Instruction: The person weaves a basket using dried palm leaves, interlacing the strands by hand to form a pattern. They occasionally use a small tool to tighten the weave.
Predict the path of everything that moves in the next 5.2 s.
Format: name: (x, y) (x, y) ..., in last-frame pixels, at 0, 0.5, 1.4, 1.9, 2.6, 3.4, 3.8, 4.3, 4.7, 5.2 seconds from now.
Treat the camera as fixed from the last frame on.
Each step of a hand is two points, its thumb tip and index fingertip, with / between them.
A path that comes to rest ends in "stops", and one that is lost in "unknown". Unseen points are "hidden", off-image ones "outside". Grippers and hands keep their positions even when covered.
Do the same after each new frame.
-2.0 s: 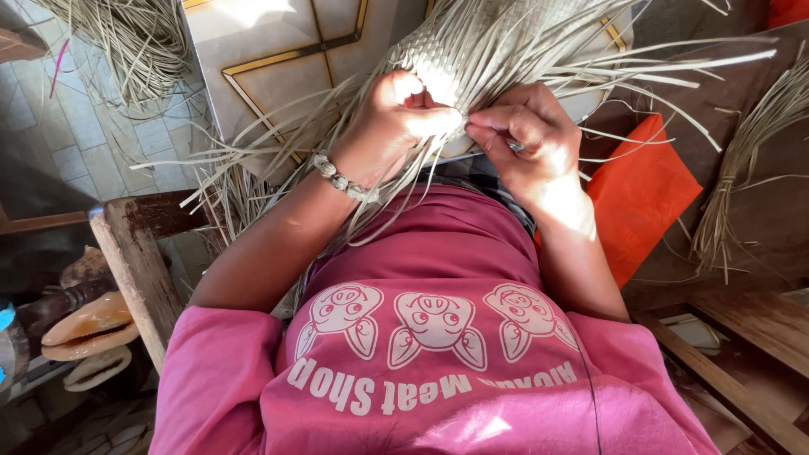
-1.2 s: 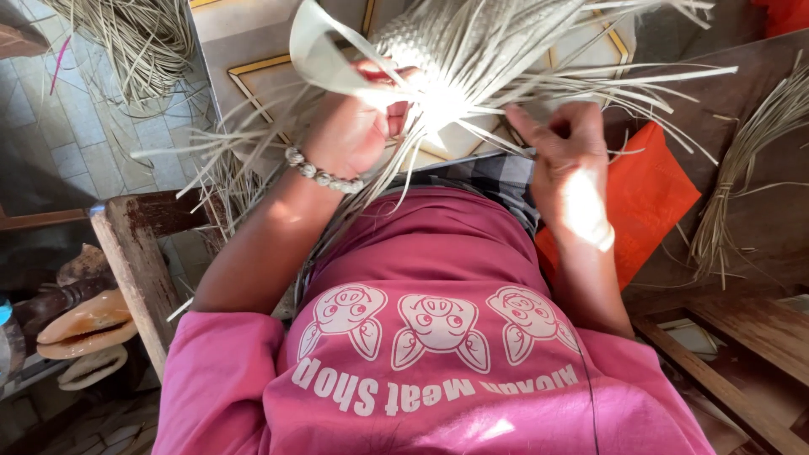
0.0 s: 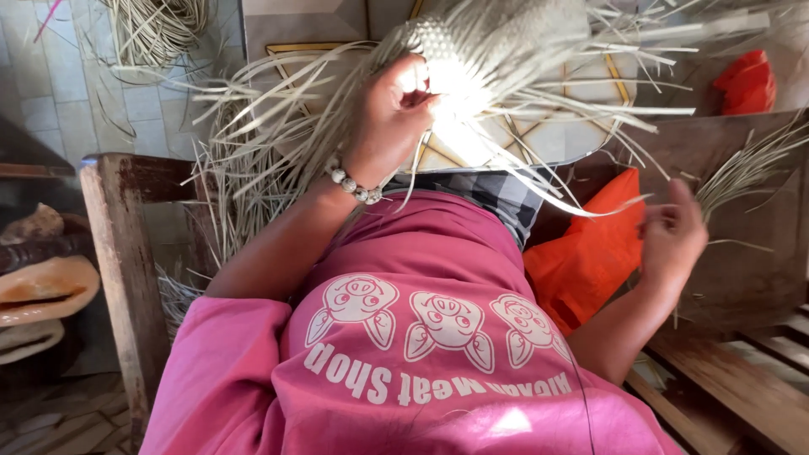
partly woven palm leaf basket: (465, 61) (440, 78) (441, 93) (435, 92) (457, 93) (453, 90) (438, 91) (439, 101) (435, 110) (431, 113)
small purple weaving tool: hidden (685, 230) (457, 156) (487, 172) (484, 182) (478, 183) (475, 183) (469, 178) (459, 165) (457, 168)
left hand: (443, 100)/(436, 92) (387, 115)/(398, 112) (413, 133)/(407, 133) (397, 108)/(393, 127) (394, 159)/(392, 124) (318, 221)/(335, 172) (263, 292)/(279, 248) (382, 143)/(392, 108) (403, 144)/(409, 126) (399, 127)/(405, 122)
right hand: (659, 215)/(677, 181) (738, 198)/(738, 199) (440, 158)/(448, 152) (481, 173)/(481, 138) (455, 180)/(466, 168) (458, 182)/(467, 174) (451, 183)/(458, 176) (450, 172)/(453, 158) (450, 157)/(444, 147) (455, 162)/(445, 152)

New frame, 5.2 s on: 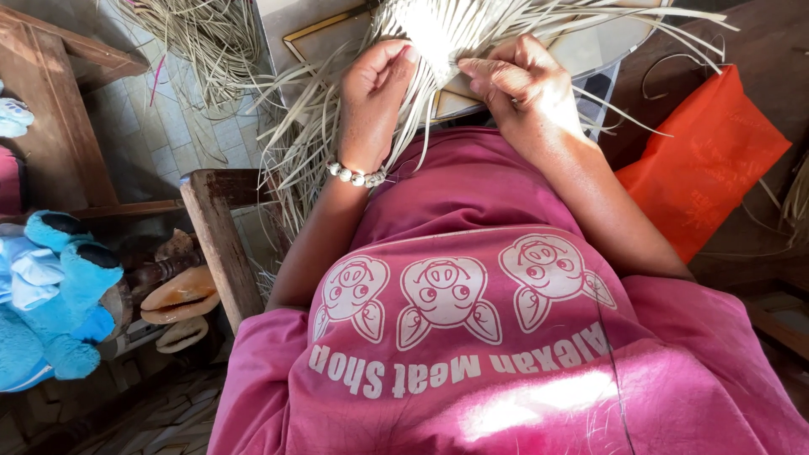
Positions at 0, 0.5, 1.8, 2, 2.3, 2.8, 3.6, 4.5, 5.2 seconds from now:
small purple weaving tool: (483, 82) (479, 83) (482, 84) (483, 84) (483, 84) (489, 88) (494, 91) (499, 92) (489, 98)
left hand: (413, 54)/(420, 49) (414, 56)/(427, 62) (423, 68)/(434, 68) (423, 65)/(433, 69) (422, 67)/(432, 68) (419, 65)/(427, 62) (422, 65)/(424, 65) stops
right hand: (481, 77)/(464, 65) (462, 82)/(457, 64) (460, 89)/(478, 85) (462, 88)/(477, 83) (463, 87)/(478, 84) (469, 89)/(471, 67) (472, 89)/(463, 68) (476, 88)/(475, 71) (469, 93)/(460, 80)

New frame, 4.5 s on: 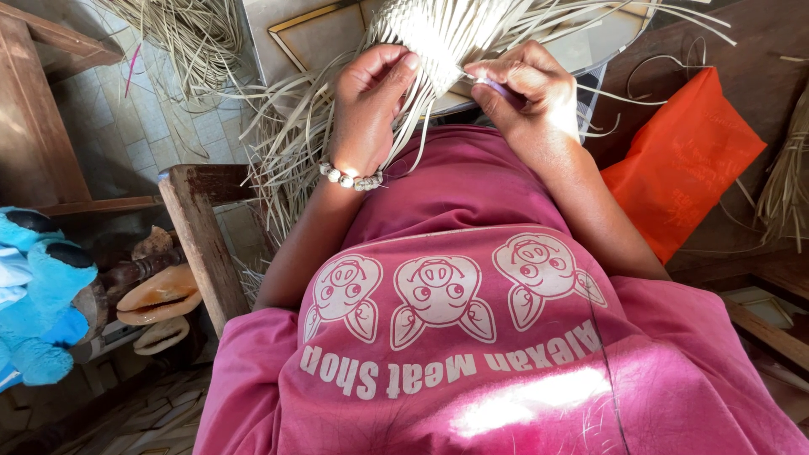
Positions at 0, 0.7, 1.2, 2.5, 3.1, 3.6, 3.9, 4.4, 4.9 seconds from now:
partly woven palm leaf basket: (440, 33) (437, 35) (437, 35) (429, 42) (420, 37) (426, 37) (422, 37) (437, 40) (436, 29)
small purple weaving tool: (496, 87) (486, 94) (486, 95) hidden hidden hidden hidden hidden (461, 85)
left hand: (413, 59)/(416, 64) (413, 63)/(420, 64) (413, 63)/(423, 62) (419, 78)/(400, 99) (408, 64)/(390, 103) (409, 65)/(385, 110) (405, 72)/(385, 108) (423, 76)/(390, 109) (433, 85)/(411, 102)
right hand: (472, 83)/(472, 65) (465, 88)/(457, 75) (467, 87)/(457, 70) (454, 92)/(437, 75) (454, 87)/(434, 80) (460, 97)/(433, 77) (446, 93)/(420, 89) (453, 100)/(433, 101) (444, 91)/(455, 80)

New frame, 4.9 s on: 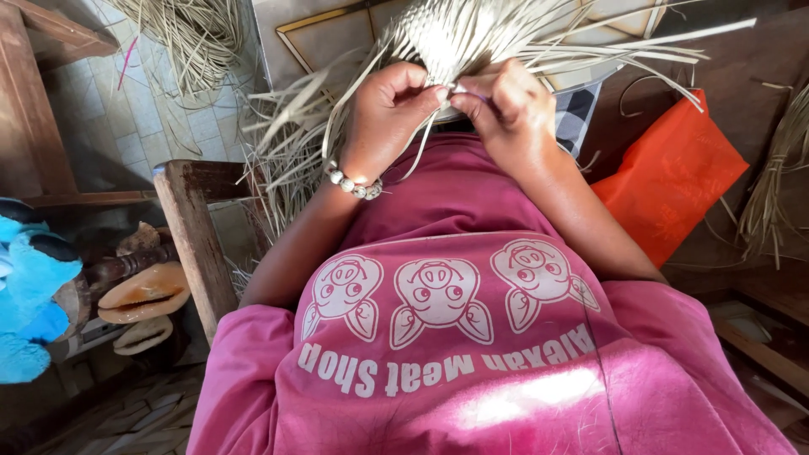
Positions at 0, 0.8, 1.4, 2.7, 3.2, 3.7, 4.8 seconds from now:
partly woven palm leaf basket: (449, 38) (453, 30) (459, 38) (454, 21) (459, 23) (460, 26) (446, 25)
small purple weaving tool: (470, 92) (474, 90) (463, 104) (480, 77) (484, 80) (479, 79) (473, 71)
left hand: (442, 91)/(421, 106) (425, 85)/(434, 81) (430, 67)/(406, 103) (420, 137)/(424, 135) (444, 140)/(444, 114) (440, 127)/(443, 129) (421, 77)/(418, 86)
right hand: (453, 98)/(465, 88) (459, 94)/(458, 66) (455, 107)/(448, 86) (462, 85)/(462, 60) (466, 95)/(483, 89) (455, 111)/(463, 111) (479, 77)/(471, 64)

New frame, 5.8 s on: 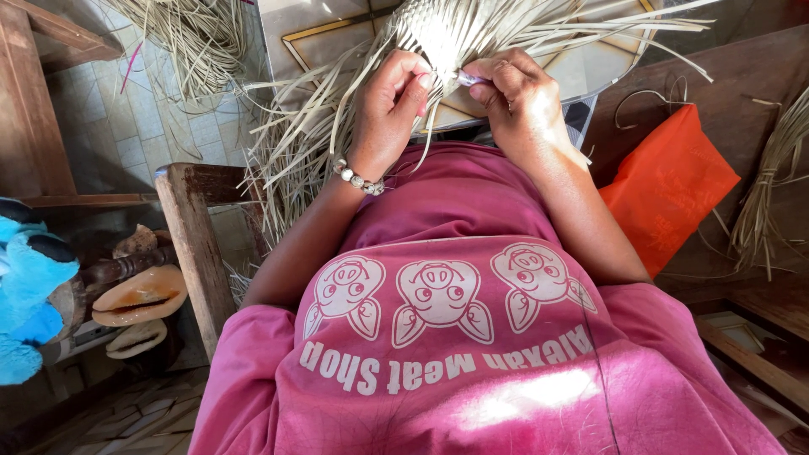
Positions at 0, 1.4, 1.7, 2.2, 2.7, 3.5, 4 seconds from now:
partly woven palm leaf basket: (450, 32) (452, 31) (452, 33) (458, 33) (468, 31) (472, 30) (472, 41)
small purple weaving tool: (473, 78) (472, 83) (472, 86) (476, 90) (504, 104) (549, 109) (508, 116)
left hand: (425, 78)/(425, 87) (419, 57)/(413, 89) (426, 87)/(429, 80) (443, 78)/(439, 84) (450, 63)/(450, 71) (454, 57)/(447, 69) (459, 72)/(453, 92)
right hand: (475, 86)/(468, 69) (477, 90)/(471, 78) (478, 93)/(470, 81) (498, 95)/(472, 92) (472, 85)/(478, 77) (552, 109)/(524, 87) (480, 92)/(490, 104)

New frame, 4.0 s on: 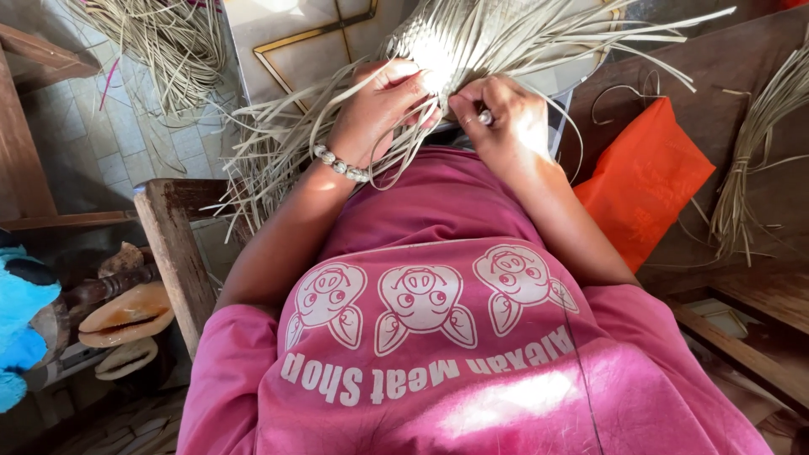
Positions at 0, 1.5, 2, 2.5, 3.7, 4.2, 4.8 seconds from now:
partly woven palm leaf basket: (445, 44) (427, 47) (420, 41) (403, 37) (418, 48) (421, 51) (424, 55)
small purple weaving tool: (485, 116) (477, 119) (504, 111) (521, 103) (472, 103) (471, 111) (494, 106)
left hand: (434, 76)/(429, 96) (399, 75)/(400, 74) (391, 68)/(394, 71) (383, 64)/(378, 55) (388, 85)/(394, 63) (389, 86)/(388, 67) (408, 99)/(401, 79)
right hand: (456, 94)/(467, 106) (434, 102)/(454, 100) (481, 102)/(491, 108) (478, 106)/(490, 105) (443, 113)/(453, 104) (442, 113)/(450, 117) (454, 104)/(464, 106)

